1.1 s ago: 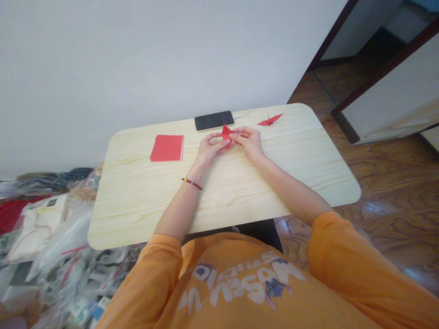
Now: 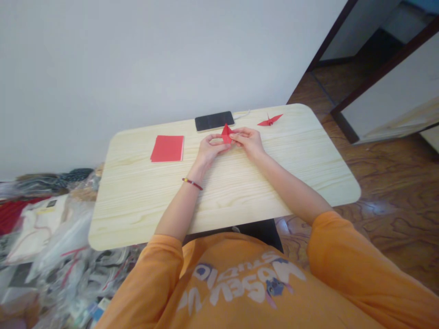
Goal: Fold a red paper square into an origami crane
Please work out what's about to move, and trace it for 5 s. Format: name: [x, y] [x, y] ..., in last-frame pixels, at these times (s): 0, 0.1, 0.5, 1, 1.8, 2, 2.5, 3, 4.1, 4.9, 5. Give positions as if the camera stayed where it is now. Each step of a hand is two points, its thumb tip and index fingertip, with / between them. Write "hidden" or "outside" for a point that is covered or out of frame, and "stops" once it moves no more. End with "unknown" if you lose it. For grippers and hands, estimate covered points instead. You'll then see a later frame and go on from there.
partly folded red origami paper: [226, 135] [226, 135] [229, 134] [228, 134] [227, 135] [227, 136] [224, 135] [228, 131] [223, 139] [227, 145] [228, 145]
left hand: [233, 144]/[222, 137] [233, 144]/[218, 139] [233, 146]/[229, 136] [232, 146]/[229, 132] [233, 148]/[229, 132] [233, 147]/[228, 132] [232, 143]/[226, 128] [231, 143]/[224, 128] [227, 139]/[218, 125] [233, 145]/[224, 130] [233, 144]/[225, 131]
right hand: [228, 135]/[232, 133] [228, 135]/[231, 133] [229, 134]/[234, 132] [229, 132]/[233, 130] [231, 135]/[240, 128] [232, 131]/[240, 127] [227, 138]/[235, 129] [232, 131]/[241, 122] [228, 136]/[231, 133] [228, 136]/[229, 138] [228, 136]/[229, 138]

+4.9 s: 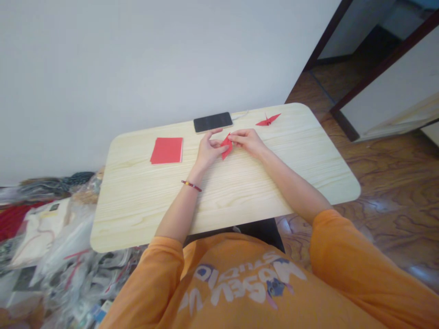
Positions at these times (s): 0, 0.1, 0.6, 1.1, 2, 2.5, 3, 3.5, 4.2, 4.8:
right hand: [227, 137]/[228, 139] [226, 137]/[228, 139] [228, 135]/[231, 137] [229, 130]/[232, 137] [229, 126]/[232, 137] [226, 134]/[232, 139] [225, 136]/[230, 141] [226, 132]/[231, 138] [228, 136]/[233, 141] [227, 138]/[232, 143]

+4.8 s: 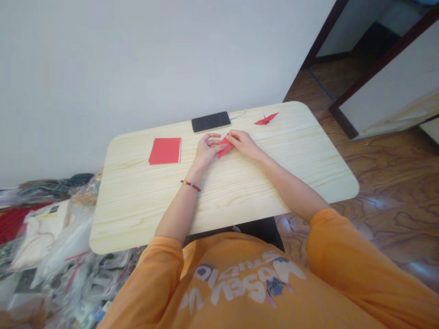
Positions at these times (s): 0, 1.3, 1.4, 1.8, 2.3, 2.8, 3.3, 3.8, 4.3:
partly folded red origami paper: [225, 146] [222, 140] [222, 140] [222, 142] [225, 146] [226, 148] [225, 147] [224, 143] [225, 137]
right hand: [225, 138]/[231, 143] [222, 137]/[225, 139] [222, 138]/[225, 139] [221, 139]/[226, 140] [227, 137]/[228, 137] [231, 130]/[234, 132] [225, 136]/[230, 139] [225, 130]/[229, 138] [225, 134]/[229, 134]

